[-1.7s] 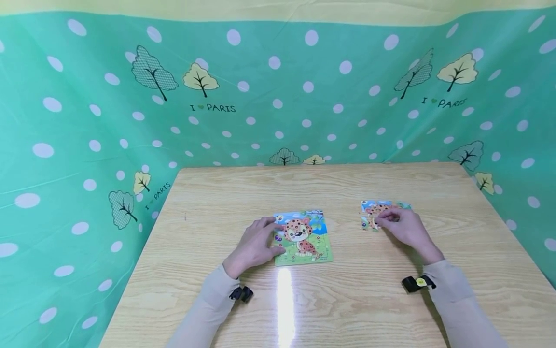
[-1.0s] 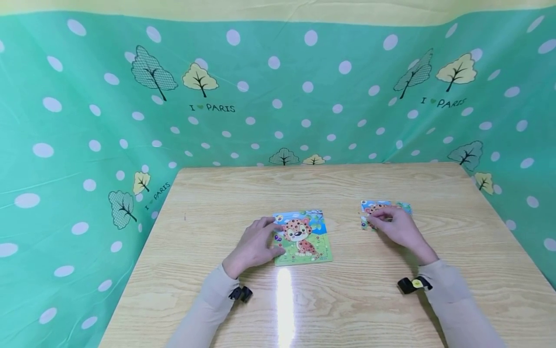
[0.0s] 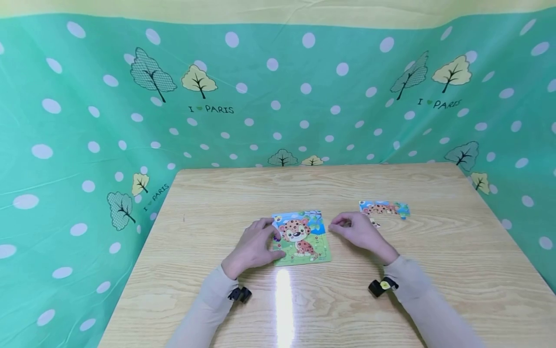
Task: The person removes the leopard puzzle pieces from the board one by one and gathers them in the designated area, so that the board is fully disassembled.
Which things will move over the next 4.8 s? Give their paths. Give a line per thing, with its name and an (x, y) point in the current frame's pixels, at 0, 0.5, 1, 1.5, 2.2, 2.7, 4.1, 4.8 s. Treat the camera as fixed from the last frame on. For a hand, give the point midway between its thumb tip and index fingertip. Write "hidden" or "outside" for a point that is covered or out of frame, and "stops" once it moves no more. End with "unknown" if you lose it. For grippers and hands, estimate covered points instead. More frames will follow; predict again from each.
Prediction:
leopard face puzzle piece: (298, 237) (298, 237) (298, 237) (297, 237) (297, 238) (295, 238) (303, 236) (324, 231)
right hand: (328, 229) (306, 235) (295, 239) (296, 240) (294, 239) (296, 235) (305, 226) (322, 223)

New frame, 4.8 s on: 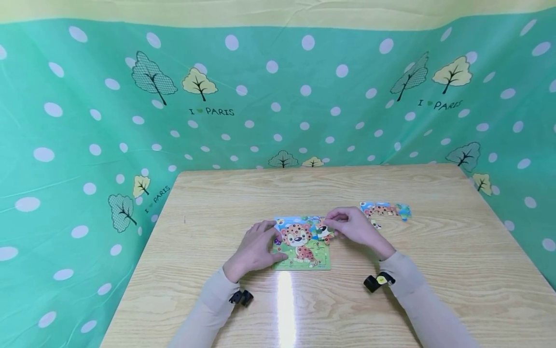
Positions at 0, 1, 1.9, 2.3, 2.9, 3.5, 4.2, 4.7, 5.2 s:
leopard face puzzle piece: (324, 233) (357, 228) (390, 226) stops
right hand: (323, 225) (357, 218) (392, 217) (391, 219) (387, 217) (366, 220) (342, 226) (329, 230) (316, 243)

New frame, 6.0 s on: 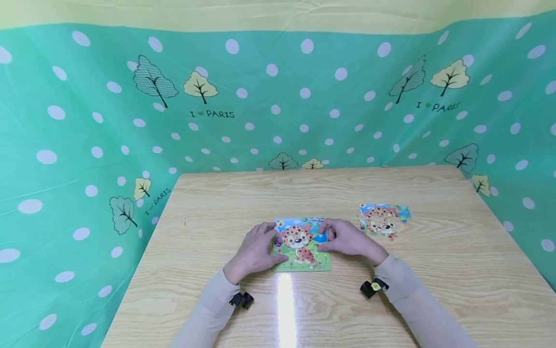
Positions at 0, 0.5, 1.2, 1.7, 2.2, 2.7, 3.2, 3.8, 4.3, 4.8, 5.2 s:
blue and green edge puzzle piece: (318, 241) (318, 240) (318, 239) (317, 240) (318, 240) (322, 236) (357, 227) (375, 225) (392, 223) (406, 228) (406, 228)
left hand: (281, 255) (281, 255) (281, 254) (282, 254) (300, 261) (298, 261) (285, 258) (283, 258) (282, 259) (280, 263) (279, 264)
right hand: (317, 245) (318, 239) (319, 238) (319, 240) (319, 240) (330, 229) (361, 219) (379, 215) (396, 214) (413, 218) (414, 220)

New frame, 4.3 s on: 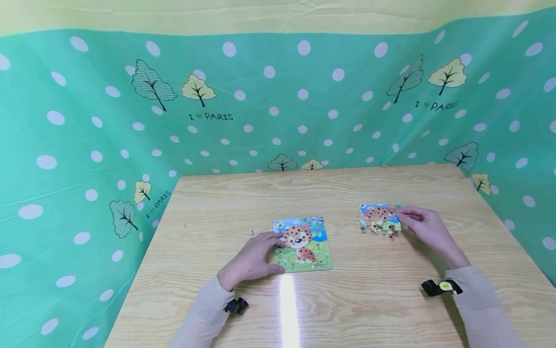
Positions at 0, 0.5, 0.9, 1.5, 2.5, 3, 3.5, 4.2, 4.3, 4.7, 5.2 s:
blue and green edge puzzle piece: (392, 223) (406, 228) (407, 227) hidden (407, 227) stops
green grass corner puzzle piece: (285, 260) (285, 260) (285, 260) (285, 260) (285, 260) (285, 260) (286, 259) (288, 254) (289, 252) (301, 246) (318, 244)
right hand: (396, 214) (413, 218) (414, 220) (380, 220) (307, 244) (289, 257) (289, 259) (292, 250) (294, 248) (305, 242) (322, 237)

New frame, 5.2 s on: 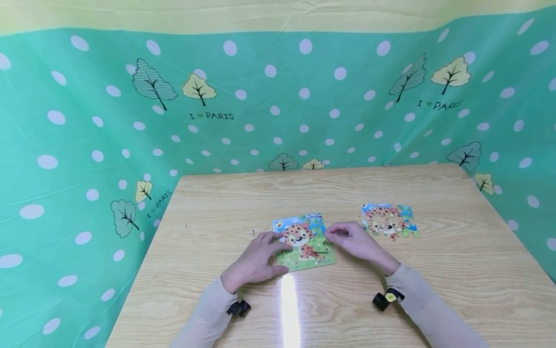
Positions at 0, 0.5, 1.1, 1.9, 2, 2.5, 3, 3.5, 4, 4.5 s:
green grass corner puzzle piece: (320, 245) (334, 240) (359, 241) (372, 243) stops
right hand: (323, 237) (339, 234) (364, 235) (377, 238) (375, 236) (351, 244) (335, 247) (306, 254) (299, 261) (301, 263)

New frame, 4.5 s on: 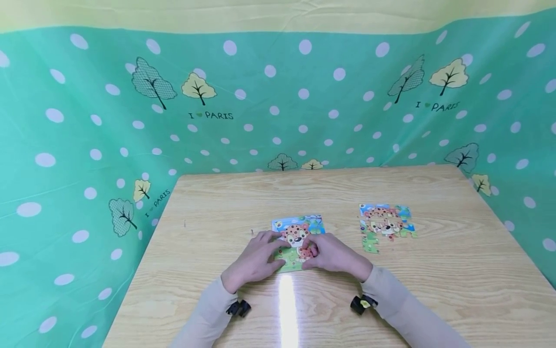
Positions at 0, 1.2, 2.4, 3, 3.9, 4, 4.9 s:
leopard body puzzle piece: (304, 258) (303, 255) (325, 245) (362, 238) (391, 246) (391, 247) hidden
right hand: (299, 262) (300, 256) (329, 242) (367, 232) (395, 240) (394, 240) (361, 236)

